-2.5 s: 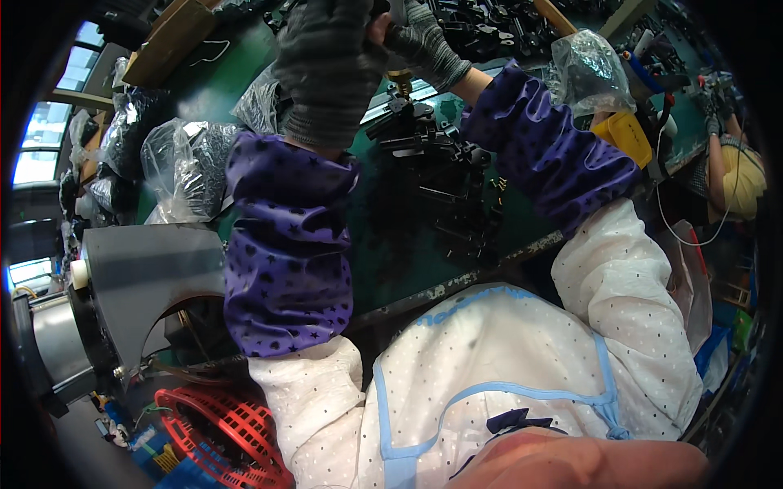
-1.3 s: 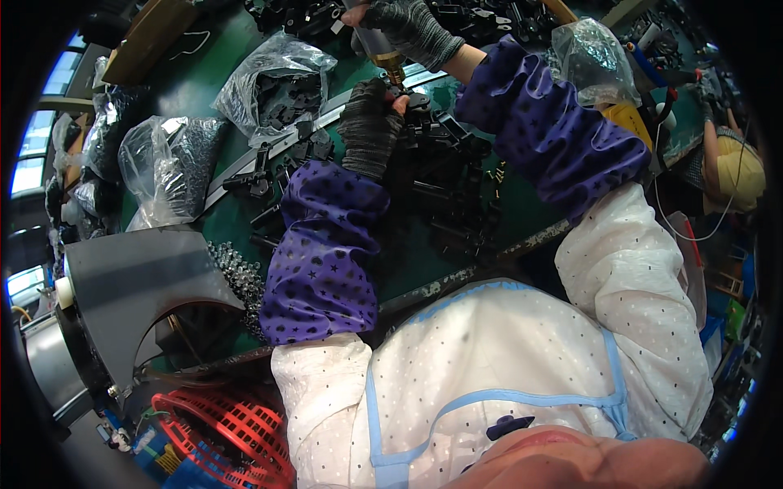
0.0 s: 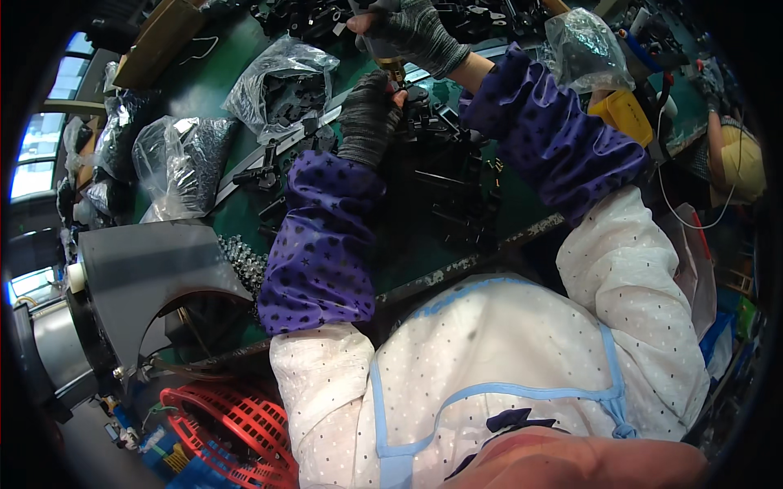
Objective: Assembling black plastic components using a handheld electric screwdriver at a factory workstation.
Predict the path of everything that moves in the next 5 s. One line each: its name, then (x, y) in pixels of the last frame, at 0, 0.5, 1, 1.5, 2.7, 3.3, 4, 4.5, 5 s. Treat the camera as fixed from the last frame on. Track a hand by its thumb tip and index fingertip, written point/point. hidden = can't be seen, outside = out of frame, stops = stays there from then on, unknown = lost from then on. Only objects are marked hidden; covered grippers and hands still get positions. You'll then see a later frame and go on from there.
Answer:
silver electric screwdriver: (383, 33) (418, 39) (418, 39) (418, 39) (414, 40) (414, 47) (391, 42) (413, 28) (413, 28)
black plastic hinge assembly: (409, 100) (386, 89) stops
black plastic hinge assembly: (425, 122) (426, 118) (413, 123) (413, 123) (413, 124) (419, 125) (415, 124) (387, 115) (387, 115)
left hand: (405, 95)/(388, 88) (402, 152)/(402, 121) (339, 135)/(320, 128) (377, 117)/(370, 109) (411, 124)/(398, 123) (418, 122)/(402, 121) (406, 117)/(392, 111) (338, 141)/(337, 128) (421, 153)/(417, 140)
right hand: (351, 20)/outside (463, 137)/(458, 104) (500, 112)/(497, 94) (503, 136)/(505, 127) (411, 87)/(398, 2) (398, 58)/(393, 20) (397, 55)/(381, 0) (469, 125)/(469, 104) (480, 128)/(477, 122)

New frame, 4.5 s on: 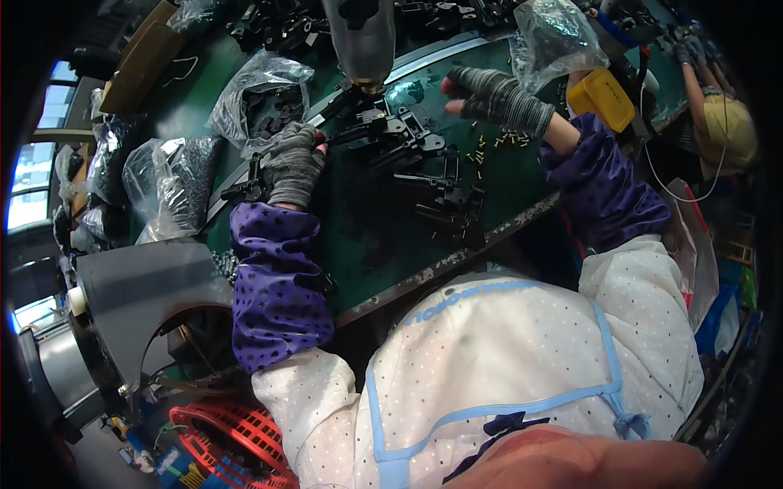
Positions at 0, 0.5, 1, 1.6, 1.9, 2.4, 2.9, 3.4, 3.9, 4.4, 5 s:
silver electric screwdriver: (362, 39) (362, 39) (362, 39) (379, 23) (445, 63) (462, 61) (424, 56) (451, 51) (460, 64) (466, 60) (443, 58)
black plastic hinge assembly: (411, 142) (411, 142) (444, 127) (453, 127) (445, 132) (447, 132) (449, 133) (451, 135) (452, 138) (451, 141) (447, 143)
left hand: (334, 139)/(332, 126) (412, 146)/(407, 134) (431, 135)/(423, 125) (447, 132)/(433, 127) (441, 132)/(430, 129) (442, 131)/(430, 128) (442, 134)/(431, 126) (442, 134)/(432, 122) (453, 131)/(441, 125) (446, 134)/(432, 130) (446, 136)/(431, 129)
right hand: (458, 118)/(458, 98) (470, 121)/(467, 116) (439, 114)/(436, 114) (355, 39)/outside (442, 49)/(424, 12) (455, 64)/(441, 26) (434, 43)/(414, 40) (420, 56)/(430, 21) (461, 33)/(474, 1) (441, 41)/(459, 11) (430, 42)/(433, 6)

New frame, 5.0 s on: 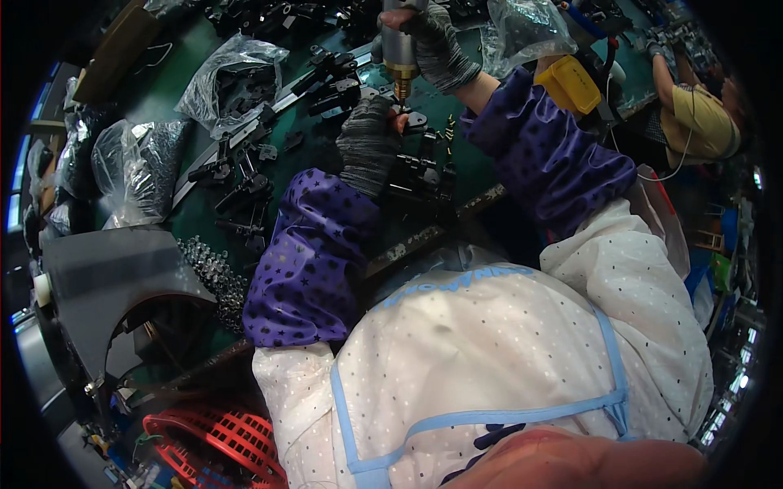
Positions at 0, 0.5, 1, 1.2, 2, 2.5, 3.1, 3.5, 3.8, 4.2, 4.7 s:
silver electric screwdriver: (401, 43) (392, 29) (395, 22) (386, 37) (402, 32) (413, 18) (423, 31) (430, 30) (418, 30) (428, 32) (441, 39)
black plastic hinge assembly: (410, 120) (411, 112) (411, 112) (407, 119) (414, 107) (414, 107) (403, 116) (406, 116) (407, 111) (406, 108) (380, 111)
left hand: (406, 117)/(391, 111) (398, 97)/(374, 82) (399, 24)/(368, 11) (397, 119)/(384, 113) (386, 66)/(360, 49) (435, 3)/outside (391, 131)/(381, 118) (394, 124)/(380, 111) (391, 114)/(383, 108) (388, 126)/(380, 119) (411, 170)/(412, 157)
right hand: (393, 23)/outside (377, 27)/outside (362, 27)/outside (379, 35)/outside (386, 13)/outside (379, 16)/outside (399, 38)/outside (411, 37)/outside (399, 39)/outside (405, 36)/outside (426, 42)/outside

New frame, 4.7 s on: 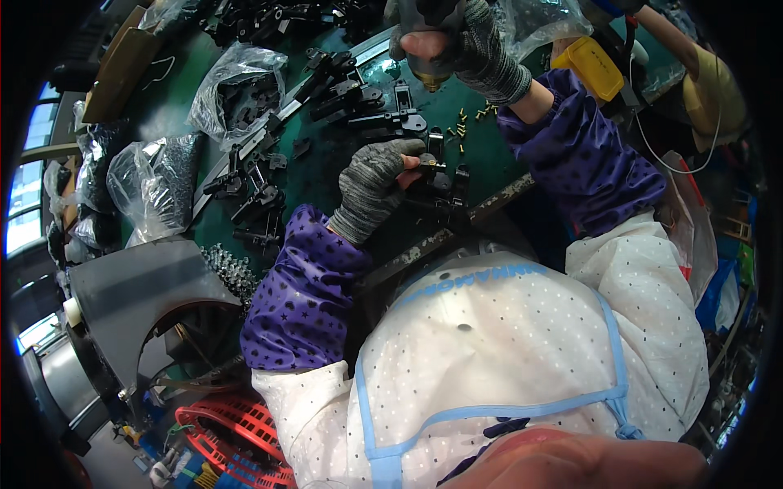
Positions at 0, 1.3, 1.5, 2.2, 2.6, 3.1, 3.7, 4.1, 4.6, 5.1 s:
silver electric screwdriver: (432, 33) (422, 77) (424, 71) (419, 78) (422, 74) (418, 42) (406, 69) (404, 75) (487, 139) (465, 139)
left hand: (419, 173)/(418, 161) (426, 159)/(412, 157) (436, 156)/(426, 149) (430, 161)/(419, 154) (432, 156)/(424, 150) (419, 104)/(385, 76) (421, 162)/(413, 154) (424, 163)/(415, 154) (440, 215)/(443, 204) (440, 224)/(436, 201)
right hand: (407, 44)/outside (409, 112)/(380, 65) (403, 116)/(394, 83) (397, 130)/(389, 90) (399, 121)/(382, 68) (378, 120)/(368, 50) (380, 127)/(380, 39) (388, 116)/(376, 48) (444, 195)/(432, 97) (430, 200)/(428, 110)

